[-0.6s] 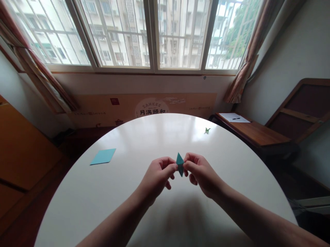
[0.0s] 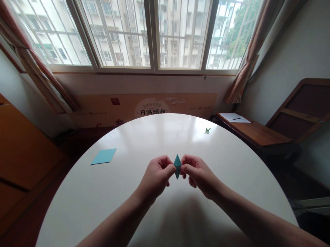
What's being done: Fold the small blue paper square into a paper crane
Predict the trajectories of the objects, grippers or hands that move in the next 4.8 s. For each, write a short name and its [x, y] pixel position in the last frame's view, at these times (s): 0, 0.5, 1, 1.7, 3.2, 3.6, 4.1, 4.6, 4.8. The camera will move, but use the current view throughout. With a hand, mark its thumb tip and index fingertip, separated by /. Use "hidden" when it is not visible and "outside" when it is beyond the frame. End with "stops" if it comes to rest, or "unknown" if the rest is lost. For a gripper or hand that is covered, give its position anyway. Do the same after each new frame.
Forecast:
folded blue origami paper: [177, 165] [176, 165] [176, 158] [177, 162] [178, 161] [179, 162] [177, 171] stops
left hand: [176, 169]/[173, 172] [178, 168]/[174, 172] [180, 161]/[177, 161] [176, 157]/[177, 153] [172, 156]/[171, 162] [170, 157]/[167, 162] [179, 173]/[173, 178] [165, 179]/[165, 180] [173, 172]/[169, 173]
right hand: [181, 170]/[181, 170] [180, 169]/[180, 171] [178, 163]/[178, 164] [177, 164]/[179, 167] [178, 164]/[181, 167] [179, 164]/[182, 168] [176, 174]/[179, 177] [181, 175]/[181, 176] [181, 175]/[181, 176]

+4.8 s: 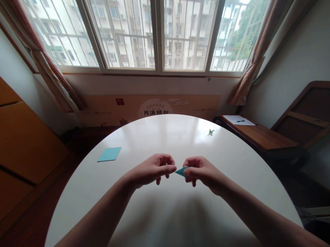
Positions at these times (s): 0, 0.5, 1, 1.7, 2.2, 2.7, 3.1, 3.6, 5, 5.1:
folded blue origami paper: [181, 172] [181, 173] [181, 164] [174, 155] [179, 156] [178, 158] [179, 157] [179, 156] [177, 158] [178, 159]
left hand: [177, 171]/[174, 172] [176, 178]/[174, 179] [177, 165]/[178, 157] [176, 157]/[173, 158] [180, 162]/[181, 159] [178, 158]/[173, 158] [177, 160]/[180, 158] stops
right hand: [185, 174]/[185, 175] [183, 177]/[183, 177] [182, 167]/[184, 169] [180, 159]/[176, 163] [179, 165]/[177, 166] [179, 165]/[177, 168] [181, 160]/[179, 163] [178, 164]/[178, 161] [180, 161]/[175, 161] [181, 160]/[176, 161]

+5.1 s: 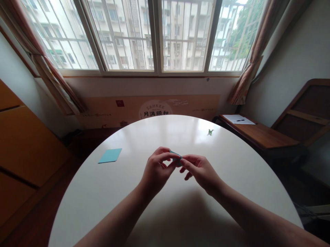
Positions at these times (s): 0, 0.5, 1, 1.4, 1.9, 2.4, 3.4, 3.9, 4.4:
folded blue origami paper: [177, 159] [178, 158] [177, 158] [176, 158] [176, 158] [177, 158] [179, 156] [183, 152] [182, 152]
left hand: [178, 161]/[180, 160] [174, 160]/[177, 161] [181, 165]/[180, 165] [178, 164]/[180, 165] [174, 165]/[177, 166] [174, 166]/[179, 166] [176, 162]/[177, 160] [179, 164]/[182, 154] [180, 161]/[183, 153]
right hand: [180, 160]/[175, 162] [182, 158]/[175, 161] [181, 161]/[175, 161] [180, 162]/[175, 161] [178, 166]/[174, 161] [183, 164]/[176, 159] [183, 160]/[177, 158] [187, 156]/[181, 158] [184, 157]/[180, 160]

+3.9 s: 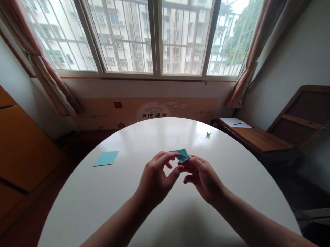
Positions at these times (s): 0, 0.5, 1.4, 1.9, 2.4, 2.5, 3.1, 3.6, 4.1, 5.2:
folded blue origami paper: [182, 155] [181, 155] [179, 163] [177, 162] [176, 162] [176, 162] [177, 159] [179, 160] [177, 160] [178, 166]
left hand: [178, 167]/[181, 157] [179, 164]/[182, 156] [176, 168]/[180, 164] [178, 164]/[178, 161] [180, 163]/[176, 161] [181, 164]/[176, 161] [178, 161]/[176, 165] [181, 165]/[174, 162] [180, 162]/[172, 162] [173, 165]/[178, 163]
right hand: [186, 159]/[180, 161] [183, 160]/[179, 163] [178, 170]/[183, 164] [178, 170]/[180, 163] [181, 165]/[179, 159] [180, 165]/[176, 160] [180, 164]/[176, 163] [184, 160]/[179, 160] [177, 170]/[176, 156] [182, 174]/[177, 154]

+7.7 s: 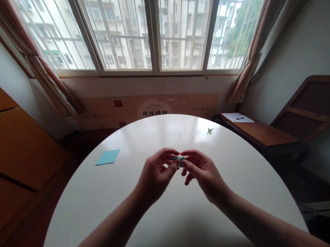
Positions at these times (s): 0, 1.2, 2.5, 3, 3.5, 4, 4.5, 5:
left hand: [180, 162]/[180, 157] [173, 154]/[175, 153] [184, 159]/[183, 157] [183, 159]/[186, 160] [180, 160]/[182, 165] [170, 151]/[172, 160] [178, 159]/[177, 171] [176, 158]/[176, 170]
right hand: [181, 162]/[180, 157] [180, 167]/[178, 163] [185, 167]/[185, 160] [185, 167]/[183, 162] [184, 168]/[182, 164] [184, 167]/[181, 164] stops

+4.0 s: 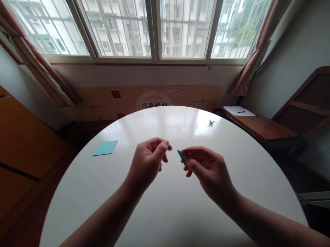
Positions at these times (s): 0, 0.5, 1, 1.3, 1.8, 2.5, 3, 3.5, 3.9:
folded blue origami paper: [182, 156] [181, 158] [181, 156] [181, 155] [180, 155] [175, 158] [178, 153] [180, 155] [180, 157]
left hand: [169, 142]/[172, 152] [178, 150]/[177, 163] [176, 149]/[175, 162] [175, 149]/[175, 161] [176, 148]/[177, 158] [180, 147]/[177, 156] [177, 151]/[178, 147] [180, 150]/[181, 148] [180, 153]/[178, 151]
right hand: [184, 159]/[181, 155] [181, 159]/[181, 157] [181, 159]/[182, 158] [183, 155]/[182, 150] [182, 155]/[180, 157] [180, 156]/[176, 161] [182, 153]/[180, 153] [185, 153]/[182, 148] [183, 152]/[179, 150]

